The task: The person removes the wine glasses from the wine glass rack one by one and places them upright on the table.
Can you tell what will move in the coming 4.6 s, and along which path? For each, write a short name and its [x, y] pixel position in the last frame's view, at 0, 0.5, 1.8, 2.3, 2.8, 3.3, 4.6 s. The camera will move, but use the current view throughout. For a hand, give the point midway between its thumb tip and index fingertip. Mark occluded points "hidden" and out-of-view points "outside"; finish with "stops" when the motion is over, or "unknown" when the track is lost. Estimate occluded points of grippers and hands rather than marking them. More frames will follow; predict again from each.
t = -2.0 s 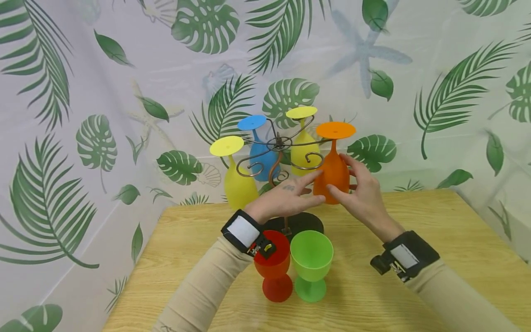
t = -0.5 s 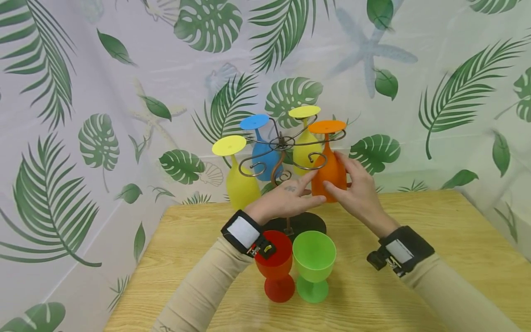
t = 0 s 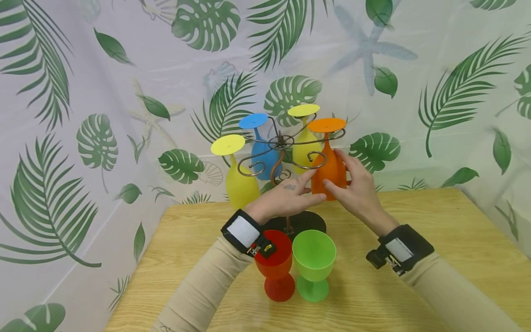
orange plastic wine glass: [328, 163] [333, 164] [322, 163] [322, 161] [326, 158] [337, 159] [348, 176]
left hand: [326, 179] [328, 182] [322, 180] [323, 176] [326, 175] [336, 176] [344, 183]
right hand: [333, 165] [338, 166] [329, 164] [328, 162] [332, 159] [342, 161] [354, 178]

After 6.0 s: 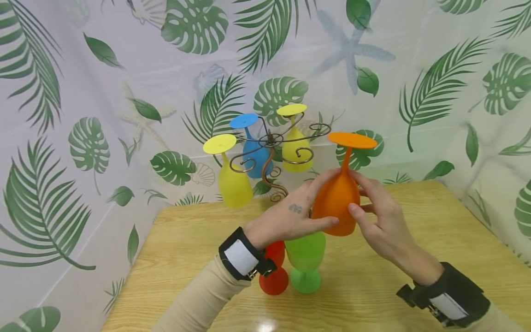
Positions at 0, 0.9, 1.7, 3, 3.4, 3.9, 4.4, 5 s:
orange plastic wine glass: [341, 189] [344, 196] [348, 205] [345, 248] [344, 251] [342, 251] [342, 254] [340, 256]
left hand: [342, 192] [343, 194] [339, 198] [331, 237] [328, 238] [327, 239] [326, 240] [321, 195]
right hand: [351, 186] [348, 211] [345, 220] [350, 235] [348, 237] [345, 237] [343, 238] [353, 195]

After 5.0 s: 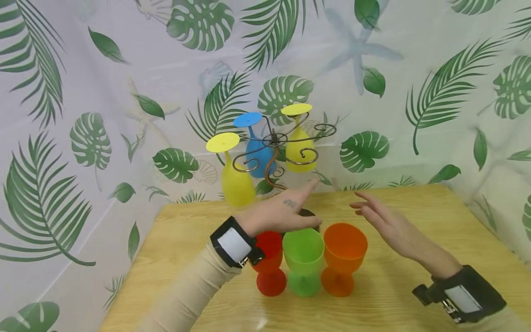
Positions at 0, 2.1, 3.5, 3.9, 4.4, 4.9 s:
left hand: [325, 196] [309, 144] [307, 149] [313, 157] [307, 144] [310, 144]
right hand: [358, 197] [306, 144] [303, 148] [300, 148] [300, 144] [311, 143]

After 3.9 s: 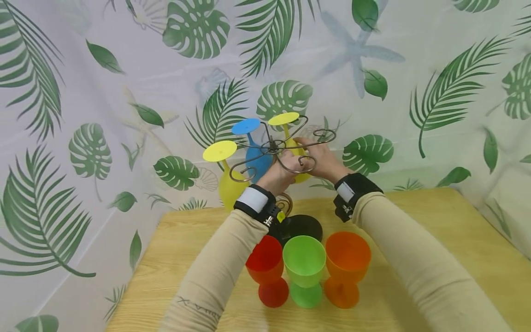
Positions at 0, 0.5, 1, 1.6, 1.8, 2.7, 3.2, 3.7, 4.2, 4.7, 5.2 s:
yellow plastic wine glass: [292, 149] [294, 146] [305, 143] [322, 149] [325, 150] [341, 165] [347, 177] [345, 192] [329, 219] [309, 244] [302, 254]
left hand: [314, 162] [307, 149] [310, 149] [323, 152] [326, 153] [337, 168] [341, 178] [339, 196] [327, 225] [311, 244] [303, 248]
right hand: [300, 153] [301, 149] [312, 147] [326, 150] [328, 151] [345, 164] [352, 176] [350, 191] [337, 215] [323, 236] [327, 250]

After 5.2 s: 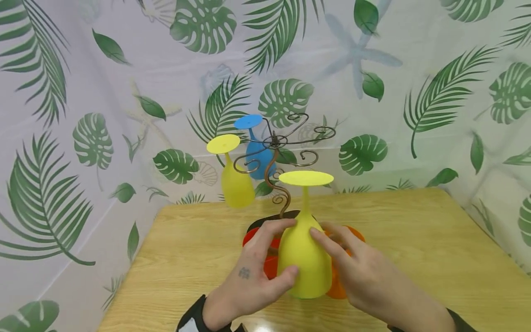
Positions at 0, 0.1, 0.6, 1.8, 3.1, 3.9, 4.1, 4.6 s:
yellow plastic wine glass: [305, 240] [306, 242] [305, 249] [318, 276] [294, 291] [268, 294] [265, 294] [262, 295]
left hand: [304, 237] [303, 236] [301, 238] [295, 247] [293, 265] [276, 271] stops
right hand: [327, 239] [324, 243] [315, 264] [311, 286] [300, 280] [276, 280] [273, 280] [270, 280]

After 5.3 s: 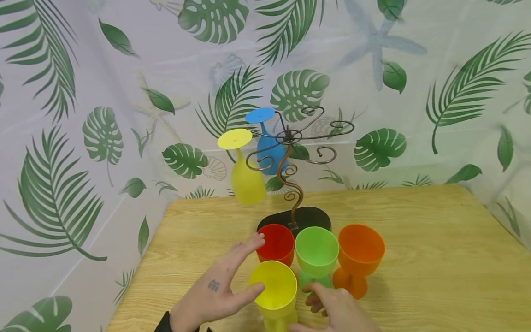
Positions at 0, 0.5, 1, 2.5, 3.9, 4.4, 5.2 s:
yellow plastic wine glass: [245, 171] [245, 171] [245, 171] [250, 165] [248, 175] [241, 179] [236, 188]
left hand: [273, 252] [248, 199] [244, 178] [255, 166] [253, 175] [246, 178] [241, 188]
right hand: [300, 293] [311, 253] [279, 196] [263, 173] [262, 182] [258, 185] [256, 192]

